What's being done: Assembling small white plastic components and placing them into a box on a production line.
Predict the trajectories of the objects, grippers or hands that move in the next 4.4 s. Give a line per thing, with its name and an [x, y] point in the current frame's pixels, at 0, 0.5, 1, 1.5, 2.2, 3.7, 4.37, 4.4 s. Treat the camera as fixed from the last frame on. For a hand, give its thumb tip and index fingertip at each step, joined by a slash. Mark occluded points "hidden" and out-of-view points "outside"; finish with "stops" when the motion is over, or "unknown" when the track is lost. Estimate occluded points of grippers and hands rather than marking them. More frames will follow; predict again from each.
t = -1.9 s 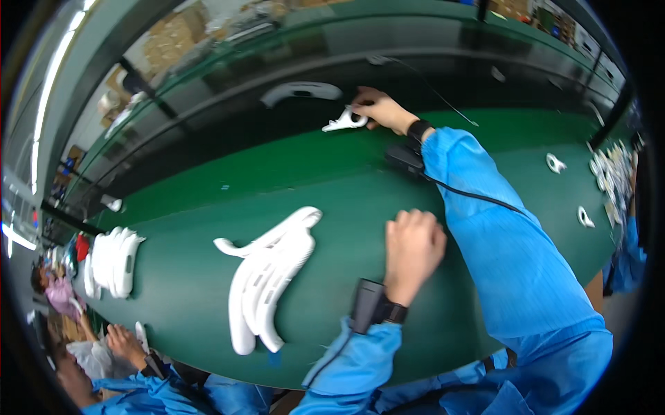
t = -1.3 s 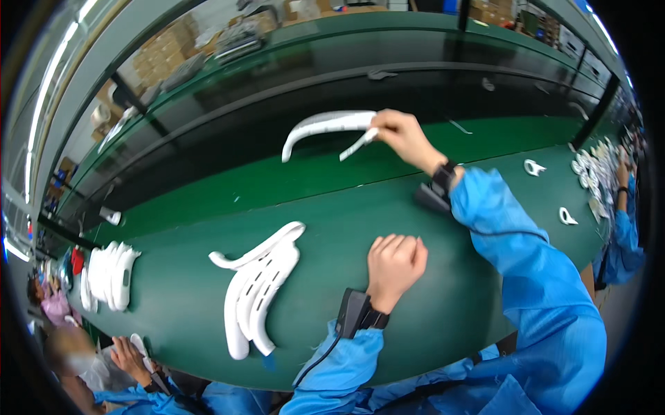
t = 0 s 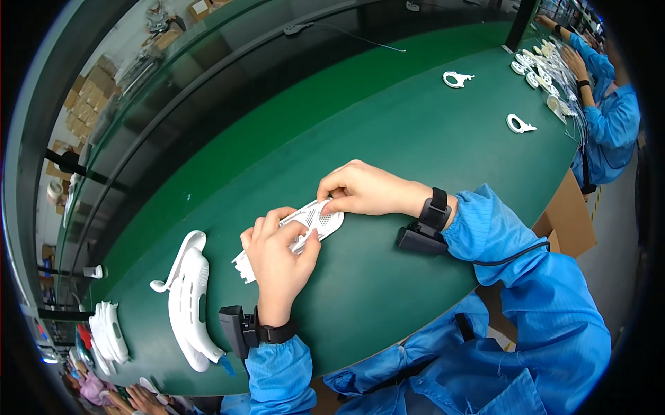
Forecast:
curved white plastic shell: [293, 232] [293, 227] [296, 223] [296, 224] [291, 237] [323, 40] stops
white plastic ring bracket: [457, 79] [457, 79] [457, 79] [457, 79] [457, 79] [434, 65] [353, 186] [349, 187]
left hand: [311, 234]/[302, 233] [313, 234]/[307, 234] [317, 235]/[305, 242] [318, 240]/[306, 241] [314, 234]/[299, 216] [321, 219]/[312, 209] [324, 217]/[311, 193] [324, 218]/[312, 192]
right hand: [327, 214]/[328, 207] [327, 225]/[318, 205] [332, 228]/[314, 207] [331, 231]/[308, 208] [316, 222]/[321, 211] [444, 66]/[439, 68] [372, 183]/[362, 176] [369, 183]/[362, 180]

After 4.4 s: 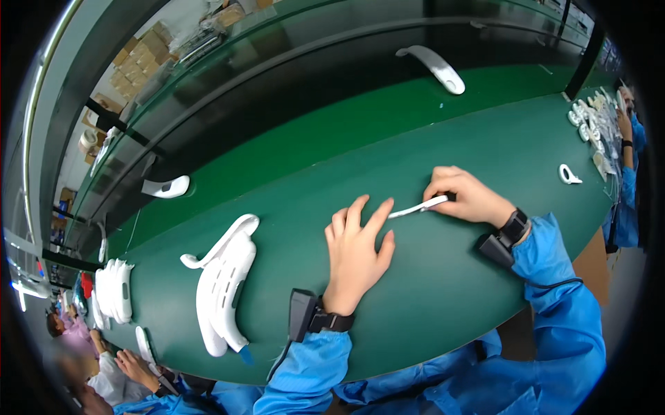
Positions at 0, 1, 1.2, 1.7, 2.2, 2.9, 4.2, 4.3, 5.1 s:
white plastic ring bracket: [420, 206] [335, 126] [279, 149] [248, 159] [250, 157] [276, 127] [414, 213] [411, 214] [384, 228]
curved white plastic shell: [166, 188] [166, 188] [166, 188] [166, 188] [176, 180] [191, 162] [470, 247] [470, 248] [431, 228]
left hand: [387, 230]/[382, 203] [382, 225]/[382, 222] [372, 217]/[371, 216] [343, 203]/[345, 206] [348, 203]/[348, 211] [346, 201]/[348, 203] [332, 224]/[333, 206] [336, 226]/[337, 208] [367, 244]/[356, 246]
right hand: [435, 206]/[429, 201] [354, 132]/[357, 140] [300, 141]/[310, 151] [264, 146]/[273, 155] [262, 146]/[264, 153] [297, 120]/[300, 126] [397, 204]/[393, 204] [395, 206]/[391, 206] [387, 234]/[385, 216]

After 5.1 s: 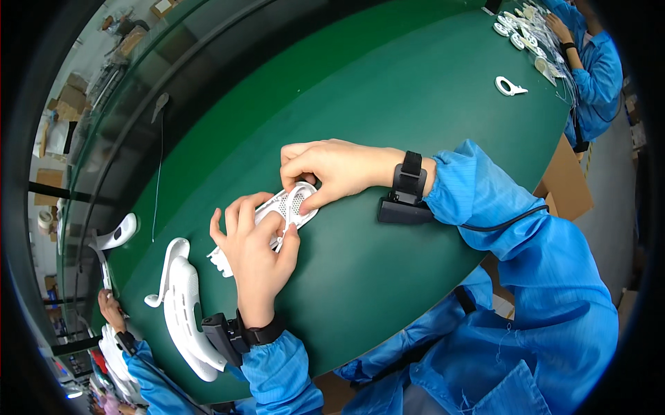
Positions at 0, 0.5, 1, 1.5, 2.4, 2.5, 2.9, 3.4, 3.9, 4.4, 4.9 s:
curved white plastic shell: [266, 224] [258, 229] [232, 255] [217, 162] [214, 21] stops
white plastic ring bracket: [509, 87] [509, 87] [509, 87] [509, 87] [509, 87] [502, 85] [470, 78] [194, 154] [202, 120] [264, 159] [279, 189]
curved white plastic shell: [117, 234] [117, 234] [117, 234] [117, 234] [117, 234] [117, 234] [117, 234] [117, 234] [97, 174] [213, 287] [233, 248]
left hand: [287, 228]/[275, 234] [288, 234]/[277, 225] [281, 226]/[262, 217] [223, 220]/[208, 212] [254, 207]/[253, 205] [266, 195]/[265, 193] [264, 204]/[263, 200] [255, 209]/[255, 206] [248, 206]/[248, 204] [259, 219]/[251, 189] [242, 218]/[235, 209]
right hand: [305, 210]/[298, 192] [305, 215]/[280, 195] [291, 216]/[301, 200] [283, 135]/[292, 134] [481, 88]/[485, 71] [499, 95]/[502, 78] [470, 86]/[465, 75] [215, 139]/[210, 135] [226, 121]/[223, 116] [281, 167]/[279, 172] [289, 196]/[295, 193]

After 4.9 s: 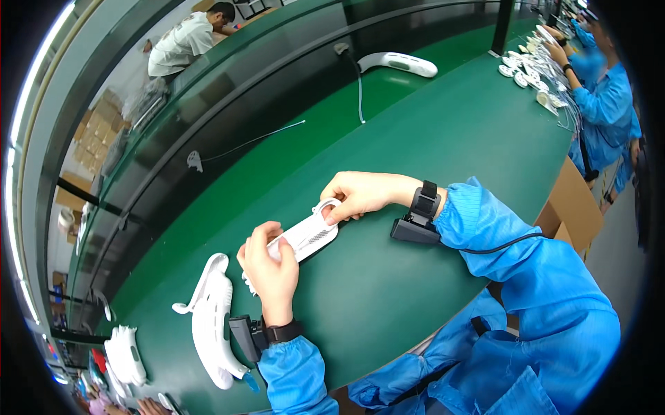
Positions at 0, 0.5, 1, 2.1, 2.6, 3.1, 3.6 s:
white plastic ring bracket: [322, 215] [320, 232] [321, 229] [317, 228] [321, 229] [315, 231] [315, 227]
curved white plastic shell: [294, 242] [297, 233] [307, 227] [305, 229] [311, 226] [310, 237] [313, 235]
left hand: [283, 241]/[278, 233] [315, 253]/[303, 253] [314, 249]/[305, 250] [317, 250]/[305, 252] [317, 252]/[306, 249] [310, 249]/[292, 240] [308, 250]/[291, 231]
right hand: [327, 224]/[332, 224] [327, 240]/[334, 230] [330, 238]/[330, 226] [329, 237]/[316, 221] [331, 244]/[305, 228] [317, 239]/[312, 229] [309, 235]/[312, 226]

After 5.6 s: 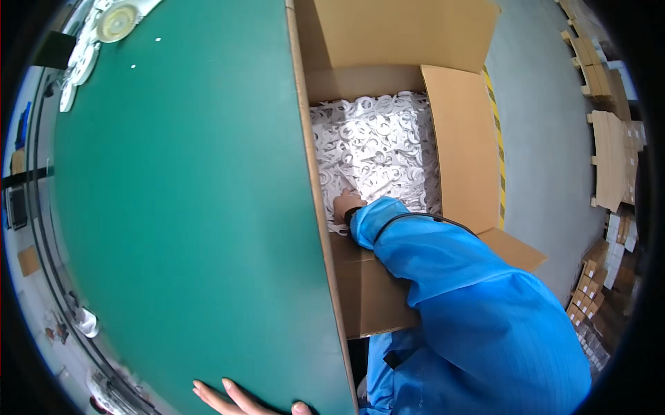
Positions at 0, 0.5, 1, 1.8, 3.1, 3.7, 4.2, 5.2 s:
bunch of white ring brackets: hidden [349, 200] [426, 147] [211, 385] [217, 396] stops
bunch of white ring brackets: hidden hidden hidden hidden [403, 107] [395, 109] [399, 127] [169, 394]
left hand: [302, 401]/[219, 377] [289, 381]/[221, 367] [281, 366]/[235, 358] [251, 407]/[216, 408] [367, 407]/[363, 397] [364, 402]/[361, 393] [357, 381]/[349, 374] [193, 406]/[182, 414]
right hand: [339, 221]/[341, 207] [350, 221]/[346, 206] [421, 169]/[405, 144] [216, 396]/[180, 368] [399, 133]/[390, 119] [386, 126]/[380, 113] [395, 113]/[383, 103] [151, 365]/[139, 342]

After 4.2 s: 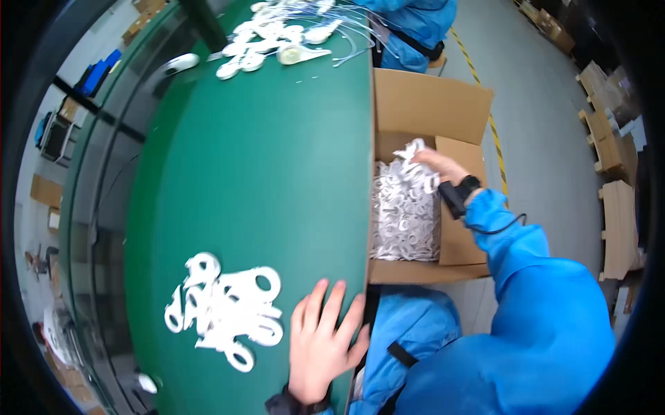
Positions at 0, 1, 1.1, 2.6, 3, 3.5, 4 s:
bunch of white ring brackets: [418, 166] [195, 256] [192, 262] [197, 265] stops
curved white plastic shell: [146, 383] [146, 383] [146, 383] outside outside outside outside
white plastic ring bracket: hidden hidden hidden hidden hidden [167, 267] [205, 412]
left hand: [361, 331]/[359, 305] [159, 358]/[140, 362] [155, 354]/[135, 359] outside outside [219, 388]/[192, 385] [232, 387]/[202, 385]
right hand: [416, 157]/[410, 152] [190, 240]/[187, 226] [186, 243]/[183, 229] [151, 325]/[158, 322] [166, 336]/[172, 334] [118, 199]/[123, 230] [162, 402]/[175, 406]

